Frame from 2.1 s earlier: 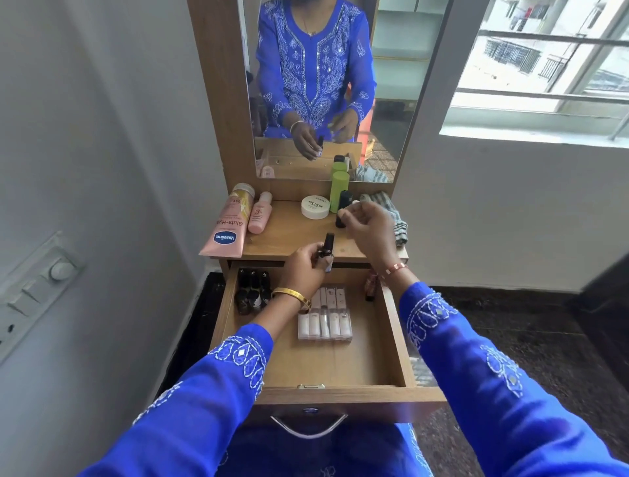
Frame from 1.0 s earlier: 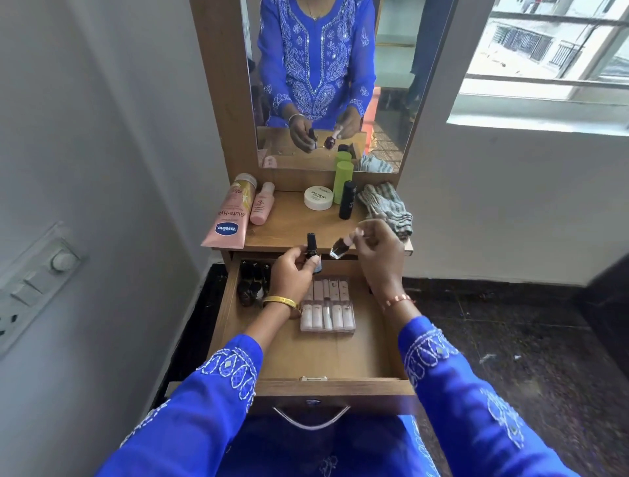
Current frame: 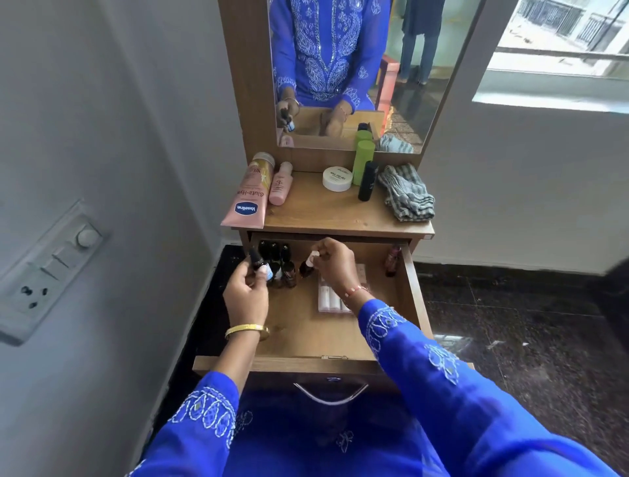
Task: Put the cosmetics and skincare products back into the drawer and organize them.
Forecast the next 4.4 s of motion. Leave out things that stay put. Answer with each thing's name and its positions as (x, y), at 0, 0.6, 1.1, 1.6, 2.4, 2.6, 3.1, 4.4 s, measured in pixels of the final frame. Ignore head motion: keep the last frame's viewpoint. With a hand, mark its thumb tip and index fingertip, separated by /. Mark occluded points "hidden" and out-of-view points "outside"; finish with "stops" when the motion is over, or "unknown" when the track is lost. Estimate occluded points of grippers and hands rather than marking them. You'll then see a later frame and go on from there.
small dark bottle with black cap and white label: (260, 266) (272, 266) (294, 275) (376, 291) hidden hidden hidden hidden
dark nail polish with pale pink cap: (309, 264) (296, 260) stops
left hand: (262, 267)/(257, 258) (274, 272)/(265, 262) (295, 283)/(289, 258) (306, 290)/(309, 277) (304, 292)/(309, 283) (304, 292)/(310, 283) (306, 290)/(311, 282) (218, 250)/(220, 240)
right hand: (316, 259)/(313, 252) (300, 258)/(297, 250) (296, 269)/(296, 259) (377, 286)/(381, 284) (407, 304)/(403, 301) (408, 305)/(402, 302) (391, 294)/(387, 294) (263, 224)/(257, 228)

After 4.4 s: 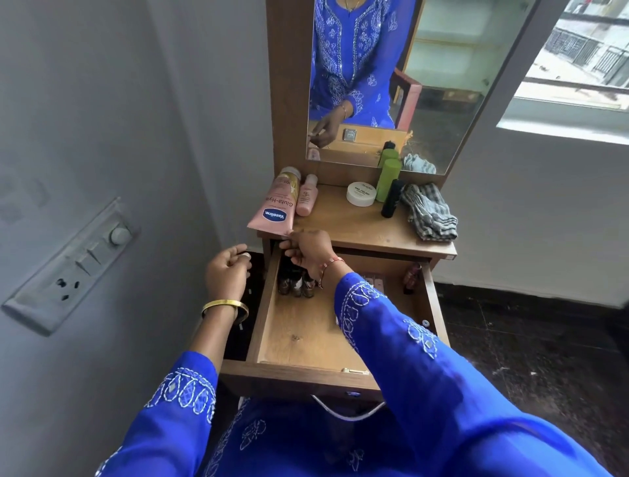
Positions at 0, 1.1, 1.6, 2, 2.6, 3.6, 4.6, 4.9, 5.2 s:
pink Vaseline lotion tube: (278, 204) (308, 291) (338, 325) (314, 350) (315, 352) (326, 352) stops
small pink bottle: (307, 197) (307, 197) (307, 197) (307, 197) (307, 197) (308, 193) (315, 278) (346, 304) (363, 315)
left hand: (244, 256)/(246, 246) (285, 253)/(288, 261) (293, 275)/(285, 268) (266, 282)/(272, 277) (268, 286)/(274, 280) (268, 228)/(277, 222) (309, 258)/(313, 262) (343, 284)/(343, 283) (353, 293)/(355, 298)
right hand: (291, 234)/(286, 237) (324, 297)/(328, 293) (345, 332)/(344, 312) (319, 348)/(318, 329) (310, 340)/(316, 336) (300, 221)/(294, 200) (335, 303)/(329, 298) (347, 306)/(352, 296) (357, 319)/(361, 305)

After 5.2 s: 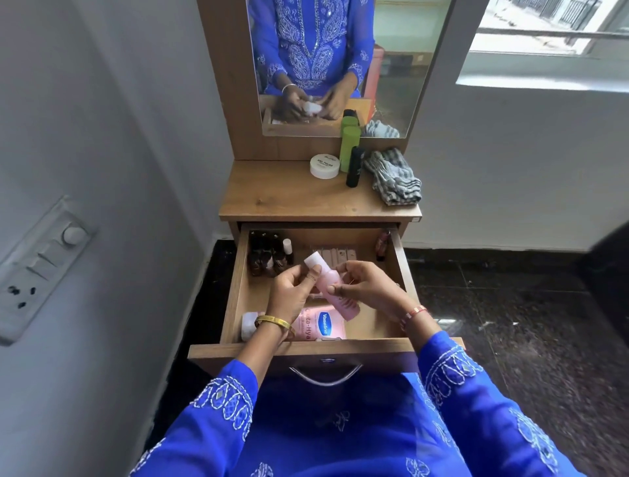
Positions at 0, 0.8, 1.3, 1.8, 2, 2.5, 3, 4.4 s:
small pink bottle: (332, 285) (367, 330) stops
black cylindrical tube: (354, 167) (354, 167) (354, 167) (354, 167) (354, 167) (353, 169) (344, 196) (324, 273)
left hand: (320, 265)/(323, 270) (319, 301)/(318, 305) (323, 298)/(322, 301) (323, 292)/(322, 295) (321, 285)/(325, 281) (326, 199)/(332, 198) (314, 220)/(320, 218) (306, 263)/(310, 257)
right hand: (327, 290)/(331, 276) (370, 326)/(353, 316) (358, 328)/(347, 321) (355, 321)/(346, 311) (349, 289)/(342, 283) (362, 162)/(355, 138) (346, 196)/(349, 182) (335, 267)/(337, 279)

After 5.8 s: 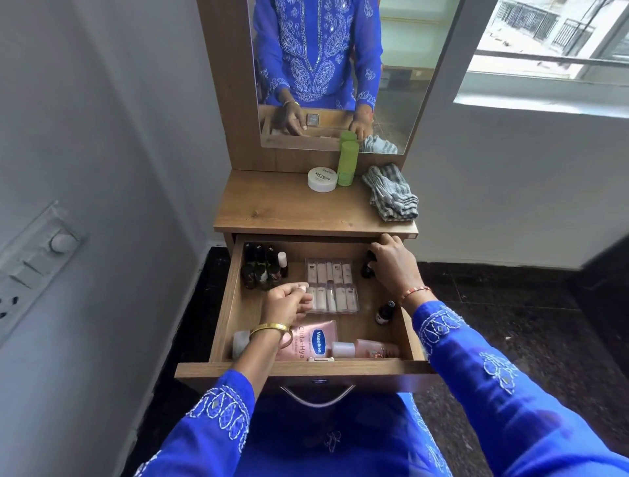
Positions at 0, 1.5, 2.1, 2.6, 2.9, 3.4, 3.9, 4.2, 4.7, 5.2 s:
round white jar: (322, 179) (329, 201) (308, 250) (284, 290) (275, 297) (253, 309) stops
left hand: (304, 286)/(309, 284) (294, 225)/(305, 222) (280, 244)/(293, 257) (274, 286)/(276, 284) (233, 282)/(241, 277) (231, 282)/(238, 278) (242, 283)/(251, 279) (269, 243)/(278, 239) (312, 204)/(322, 203) (311, 215)/(316, 215)
right hand: (375, 262)/(375, 254) (321, 210)/(334, 204) (293, 265)/(310, 230) (295, 287)/(293, 278) (287, 295)/(289, 291) (268, 309)/(275, 304) (273, 298)/(271, 300) (309, 225)/(306, 227) (348, 165)/(347, 137) (344, 170)/(350, 150)

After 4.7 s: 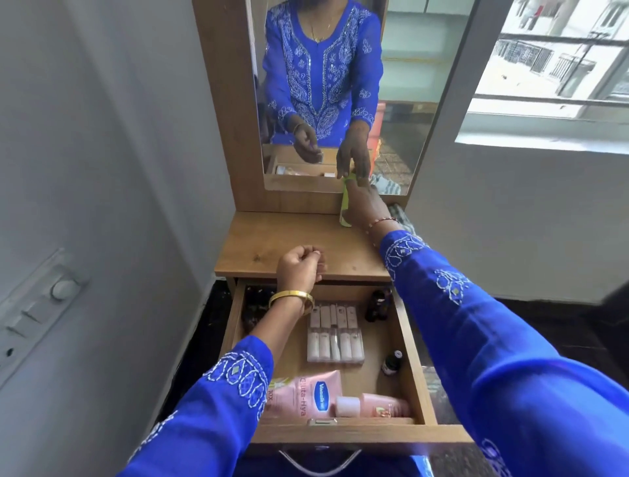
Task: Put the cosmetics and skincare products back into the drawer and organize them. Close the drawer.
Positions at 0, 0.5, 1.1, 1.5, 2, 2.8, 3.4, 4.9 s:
lime green bottle: (347, 205) (343, 213) (320, 315) (324, 345) (379, 370) (376, 407) outside outside
wooden drawer with metal handle: (321, 371) (321, 371) (321, 371) (321, 371) (321, 371) (321, 371) (321, 371) (319, 349)
left hand: (314, 250)/(324, 250) (313, 260)/(319, 260) (295, 292)/(311, 315) (287, 316)/(309, 347) (315, 327)/(329, 342) (314, 338)/(327, 344) (292, 332)/(303, 337) (308, 391)/(307, 373)
right hand: (351, 207)/(349, 180) (346, 214)/(353, 193) (320, 302)/(339, 303) (329, 312)/(340, 339) (369, 333)/(396, 336) (365, 367)/(378, 355) (362, 371)/(370, 369) (338, 389)/(342, 386)

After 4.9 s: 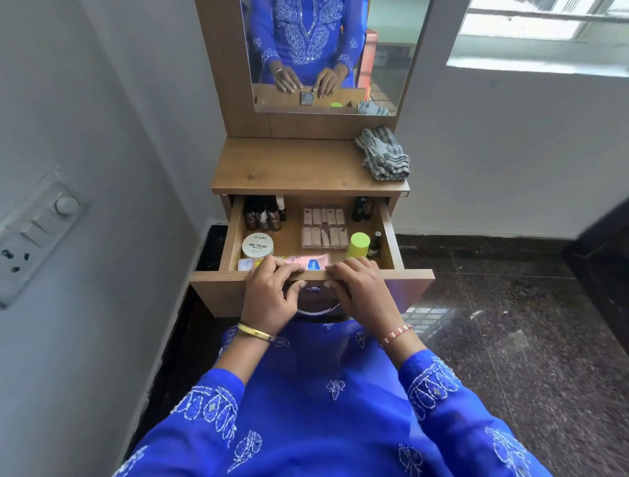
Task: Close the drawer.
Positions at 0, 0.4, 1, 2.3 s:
wooden drawer with metal handle: (312, 251) (311, 239) (312, 240) (310, 208)
left hand: (302, 279)/(301, 268) (302, 260)/(300, 249) (270, 280)/(276, 283) (286, 209)/(289, 210)
right hand: (328, 277)/(332, 278) (327, 264)/(330, 261) (366, 270)/(356, 273) (348, 197)/(344, 201)

